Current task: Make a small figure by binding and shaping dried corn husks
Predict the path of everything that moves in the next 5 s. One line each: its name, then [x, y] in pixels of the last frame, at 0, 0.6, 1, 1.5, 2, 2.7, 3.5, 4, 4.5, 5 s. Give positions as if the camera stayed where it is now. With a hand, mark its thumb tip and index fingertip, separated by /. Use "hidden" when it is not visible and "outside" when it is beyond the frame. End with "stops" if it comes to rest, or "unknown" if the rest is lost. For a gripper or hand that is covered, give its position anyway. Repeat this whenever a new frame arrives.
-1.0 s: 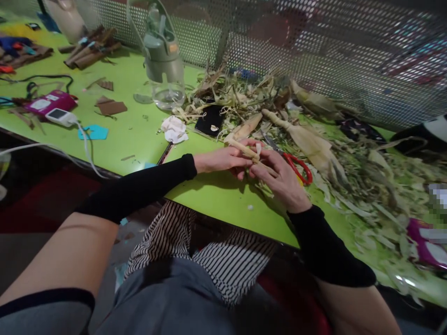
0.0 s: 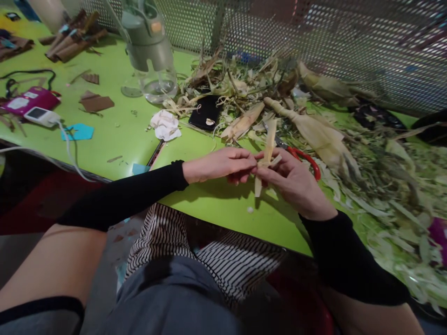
rolled corn husk piece tied with a strip: [265, 161] [262, 158] [258, 165] [265, 168] [257, 165] [253, 144] [256, 154] [255, 157] [255, 157] [268, 186]
left hand: [258, 162]/[249, 172] [259, 167]/[244, 174] [271, 169]/[250, 178] [273, 173]/[241, 180] [269, 167]/[267, 160] [254, 142]/[262, 143] [267, 154]/[260, 150] [265, 157]/[259, 157] [269, 165]/[258, 164] [279, 184]/[267, 196]
right hand: [252, 167]/[252, 160] [252, 169]/[255, 164] [268, 156]/[260, 168] [280, 151]/[275, 166] [262, 153]/[264, 173] [264, 158]/[261, 174] [246, 162]/[248, 181] [245, 173]/[253, 190] [273, 156]/[270, 173] [253, 159]/[254, 172]

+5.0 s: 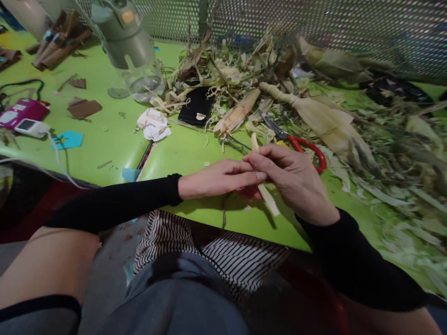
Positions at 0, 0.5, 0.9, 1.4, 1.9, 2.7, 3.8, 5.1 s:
rolled corn husk piece tied with a strip: [263, 181] [253, 188] [253, 151] [254, 151] [254, 150] [251, 142] [253, 155] [256, 176]
left hand: [275, 178]/[264, 191] [266, 192]/[269, 203] [250, 152]/[273, 160] [251, 149]/[259, 165] [254, 158]/[262, 163] [253, 146]/[267, 136] [255, 152]/[254, 163] [279, 182]/[253, 188]
right hand: [245, 153]/[248, 167] [241, 162]/[244, 176] [288, 120]/[261, 123] [258, 146]/[254, 146] [265, 142]/[260, 146] [239, 157]/[243, 167] [271, 138]/[257, 140] [265, 155]/[271, 177]

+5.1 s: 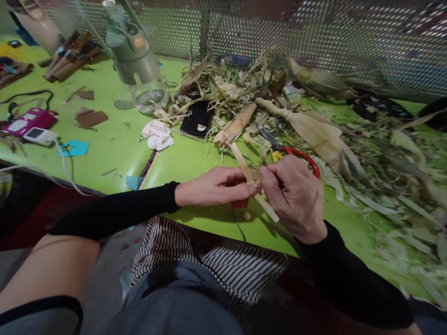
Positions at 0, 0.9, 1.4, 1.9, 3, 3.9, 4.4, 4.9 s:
rolled corn husk piece tied with a strip: [254, 185] [251, 181] [270, 194] [263, 188] [244, 159] [248, 155] [249, 163] [255, 165]
left hand: [275, 192]/[251, 197] [251, 184]/[237, 181] [276, 197]/[237, 199] [263, 185]/[272, 180] [241, 155]/[256, 159] [250, 164]/[260, 160] [255, 169]/[248, 161] [249, 173]/[255, 173]
right hand: [261, 166]/[267, 186] [251, 181]/[259, 191] [283, 185]/[298, 211] [267, 185]/[280, 205] [255, 170]/[247, 168] [268, 158]/[262, 156] [256, 165]/[256, 154] [260, 155]/[256, 162]

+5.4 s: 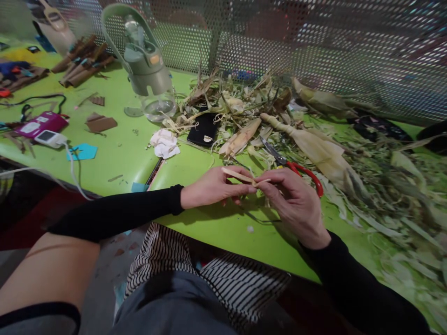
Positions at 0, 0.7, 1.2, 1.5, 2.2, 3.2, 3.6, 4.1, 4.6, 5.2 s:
rolled corn husk piece tied with a strip: [253, 181] [248, 174] [249, 174] [253, 175] [251, 179] [254, 182] [253, 180] [260, 182] [254, 179] [250, 172]
left hand: [262, 190]/[257, 185] [249, 164]/[248, 166] [253, 170]/[254, 168] [256, 173]/[261, 166] [258, 183]/[258, 176] [262, 183]/[259, 183] [257, 178]/[257, 176] [261, 196]/[251, 205] [264, 189]/[262, 197] [255, 174]/[258, 181]
right hand: [256, 181]/[253, 183] [310, 154]/[302, 159] [239, 194]/[243, 184] [249, 184]/[254, 178] [255, 181]/[256, 176] [259, 175]/[260, 177] [255, 173]/[255, 178] [259, 170]/[261, 176] [259, 180]/[252, 178] [259, 185]/[254, 176]

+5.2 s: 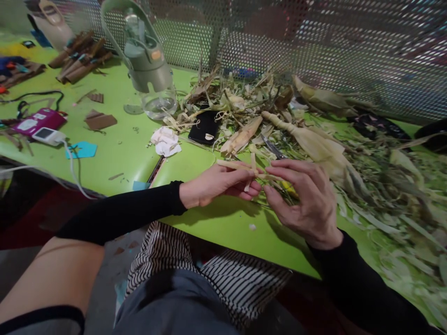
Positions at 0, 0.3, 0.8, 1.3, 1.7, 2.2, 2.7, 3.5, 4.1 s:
rolled corn husk piece tied with a strip: [253, 170] [251, 170] [252, 172] [256, 176] [257, 175] [253, 173] [252, 171] [257, 168] [261, 176]
left hand: [258, 172]/[261, 179] [258, 169]/[260, 177] [271, 172]/[257, 175] [272, 183]/[265, 182] [271, 178]/[267, 185] [265, 181]/[258, 180] [259, 172]/[255, 178] [259, 171]/[257, 166] [267, 179]/[264, 174]
right hand: [262, 183]/[257, 174] [261, 180]/[253, 176] [247, 189]/[241, 191] [262, 180]/[262, 184] [260, 182]/[262, 186] [253, 183]/[254, 196] [254, 183]/[253, 191] [268, 174]/[267, 173] [269, 177]/[266, 176]

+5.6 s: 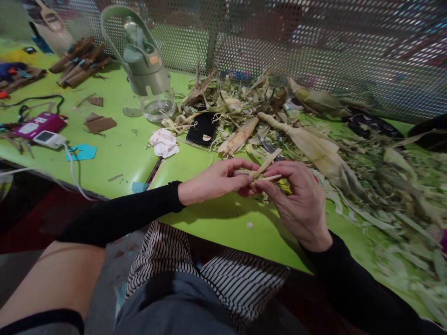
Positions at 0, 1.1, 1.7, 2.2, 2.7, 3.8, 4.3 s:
rolled corn husk piece tied with a strip: [257, 174] [252, 183] [252, 173] [224, 152] [205, 105] [202, 179] [199, 173]
left hand: [258, 178]/[261, 174] [248, 186]/[252, 179] [254, 185]/[255, 171] [240, 141]/[237, 138] [208, 104]/[204, 100] [197, 175]/[209, 176] [193, 167]/[209, 172]
right hand: [255, 178]/[260, 176] [255, 183]/[251, 183] [257, 177]/[267, 170] [302, 151]/[307, 155] [276, 165]/[281, 167] [242, 157]/[245, 160] [238, 168]/[237, 170]

